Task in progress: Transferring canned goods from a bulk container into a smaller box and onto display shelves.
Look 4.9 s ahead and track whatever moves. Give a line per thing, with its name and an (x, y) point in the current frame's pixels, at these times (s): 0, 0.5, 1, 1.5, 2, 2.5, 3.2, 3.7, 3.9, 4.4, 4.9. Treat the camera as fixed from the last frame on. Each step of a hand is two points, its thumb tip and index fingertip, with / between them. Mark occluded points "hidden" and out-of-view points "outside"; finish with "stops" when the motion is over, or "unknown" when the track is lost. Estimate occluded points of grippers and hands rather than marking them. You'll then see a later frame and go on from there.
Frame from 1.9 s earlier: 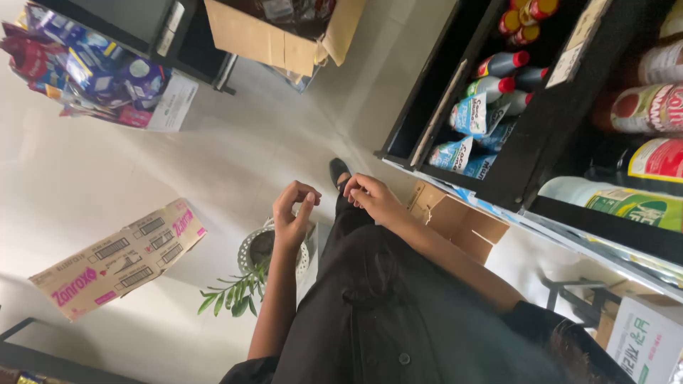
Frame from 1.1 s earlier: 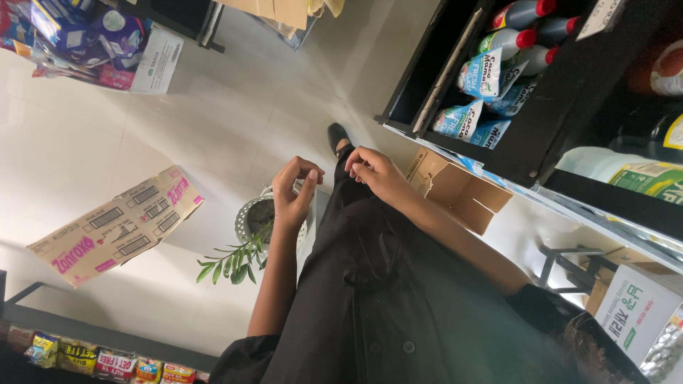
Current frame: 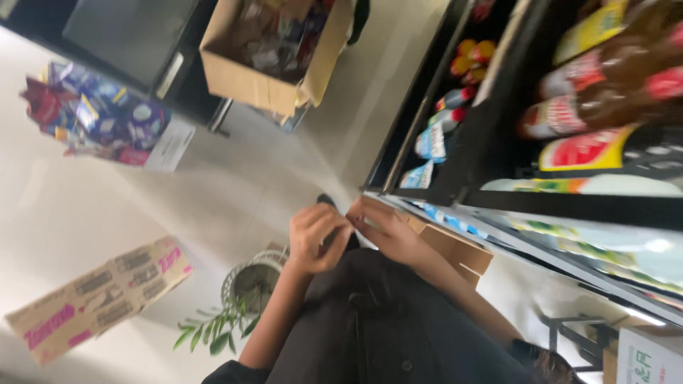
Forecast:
left hand: (346, 229)/(344, 228) (497, 295)/(497, 297) outside outside/(629, 374) (587, 368)/(585, 349) outside outside outside outside outside outside
right hand: (355, 227)/(351, 220) (496, 303)/(493, 293) (647, 382)/(642, 372) outside outside outside outside outside outside outside outside

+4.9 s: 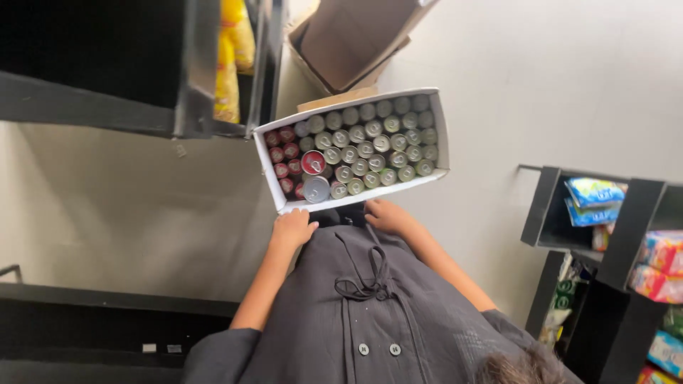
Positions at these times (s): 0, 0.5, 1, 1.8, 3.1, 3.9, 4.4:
brown cardboard box: (357, 37) (357, 37) (357, 37) (357, 37) outside (363, 2) outside
left hand: (317, 225)/(303, 216) (442, 187)/(430, 176) (540, 158)/(526, 149) outside outside outside outside
right hand: (369, 214)/(369, 208) (462, 182)/(458, 178) (604, 158)/(597, 156) outside outside outside outside

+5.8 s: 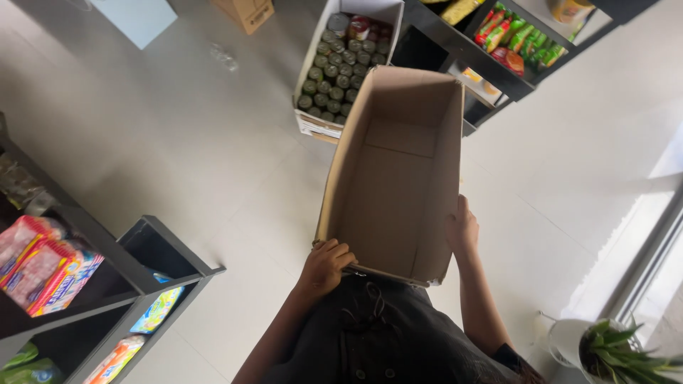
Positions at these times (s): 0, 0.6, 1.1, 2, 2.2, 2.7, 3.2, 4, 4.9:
brown cardboard box: (397, 176) (324, 117) (189, 4) outside outside outside outside outside outside
left hand: (350, 264)/(352, 265) (254, 193)/(255, 185) (187, 110)/(174, 102) outside outside outside outside outside (355, 19)/(367, 30)
right hand: (454, 216)/(456, 198) (384, 167)/(391, 145) (288, 34)/(284, 8) (268, 19)/(282, 10) (276, 45)/(294, 42) (312, 75)/(327, 80) (329, 81)/(347, 88) outside outside

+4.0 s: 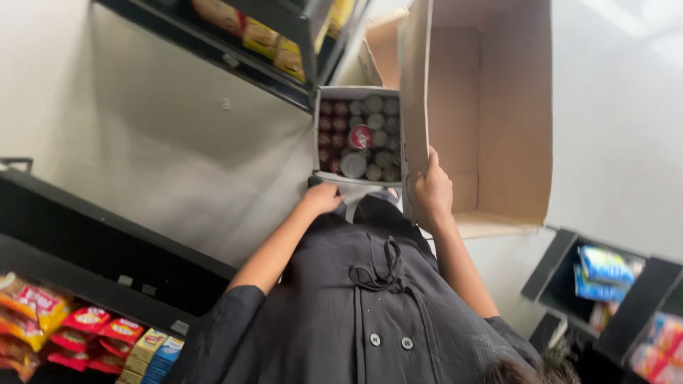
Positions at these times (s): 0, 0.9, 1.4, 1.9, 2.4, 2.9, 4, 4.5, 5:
red-lidded pull-tab can: (361, 138) (365, 134) (432, 100) (425, 136) (422, 158) stops
red-lidded pull-tab can: hidden hidden hidden (381, 122) (365, 130) (360, 133) (413, 131) (418, 130) (418, 130)
left hand: (344, 199)/(336, 195) (363, 147)/(377, 129) (439, 125)/(430, 94) (439, 157)/(434, 147) (363, 132)/(357, 113) (366, 144)/(362, 120) (439, 133)/(446, 115) (353, 170)/(344, 142) (368, 161)/(355, 147)
right hand: (419, 174)/(429, 146) (426, 174)/(427, 147) (424, 173)/(424, 147) (422, 177)/(422, 171) (429, 168)/(434, 143) (426, 169)/(429, 145) (427, 172)/(429, 155) (420, 167)/(421, 143) (420, 171)/(423, 146)

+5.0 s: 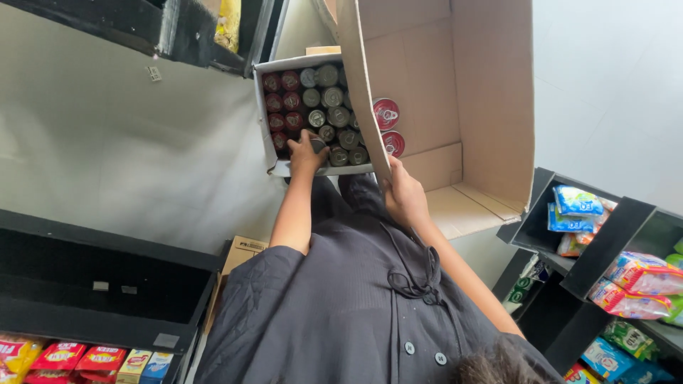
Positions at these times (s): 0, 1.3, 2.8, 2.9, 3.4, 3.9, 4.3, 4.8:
brown cardboard box: (440, 112) (447, 105) (455, 103) (456, 108) (452, 119) (343, 237) (228, 299) (88, 296)
short can with yellow label: (315, 146) (304, 149) (394, 191) stops
left hand: (331, 150)/(313, 135) (316, 160)/(297, 140) (432, 186)/(434, 174) (417, 174)/(426, 161) (364, 181)/(355, 181) (274, 296)/(268, 295) (220, 356)/(216, 358) (127, 365)/(118, 363)
right hand: (386, 183)/(387, 155) (387, 183)/(387, 156) (527, 134)/(569, 108) (513, 126)/(530, 109) (523, 162)/(538, 142) (411, 274)/(419, 260) (317, 303)/(317, 291) (203, 277)/(200, 262)

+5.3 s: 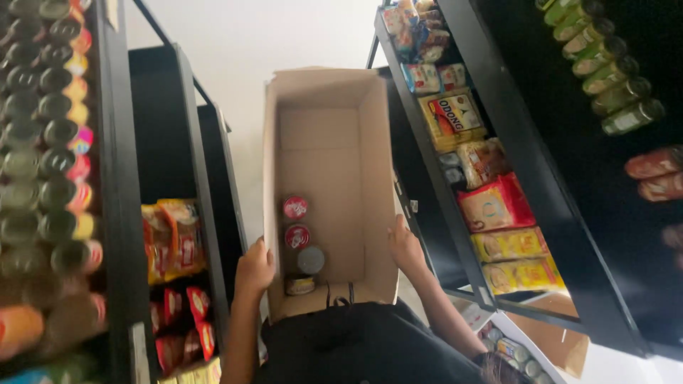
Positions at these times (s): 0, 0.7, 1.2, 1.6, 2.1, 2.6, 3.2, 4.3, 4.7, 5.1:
brown cardboard box: (329, 192) (332, 57) (345, 11) (329, 1) (348, 30) (376, 70) (401, 42) (421, 13) (418, 21) (418, 20)
red-lidded pull-tab can: (297, 237) (297, 237) (297, 237) (297, 237) (297, 237) (297, 237) (297, 237) (297, 237) (405, 84) (398, 99)
left hand: (271, 250)/(268, 240) (272, 80)/(269, 78) (284, 32)/(286, 28) (265, 0)/outside outside (356, 19)/(365, 22) (421, 5)/(430, 5) outside outside outside
right hand: (390, 230)/(398, 218) (366, 98)/(372, 95) (374, 61)/(383, 58) (336, 50)/(346, 50) (316, 90)/(326, 97) (318, 88)/(322, 97) (355, 57)/(364, 75) (398, 2)/(387, 5) (403, 17)/(416, 22) (391, 47)/(399, 43)

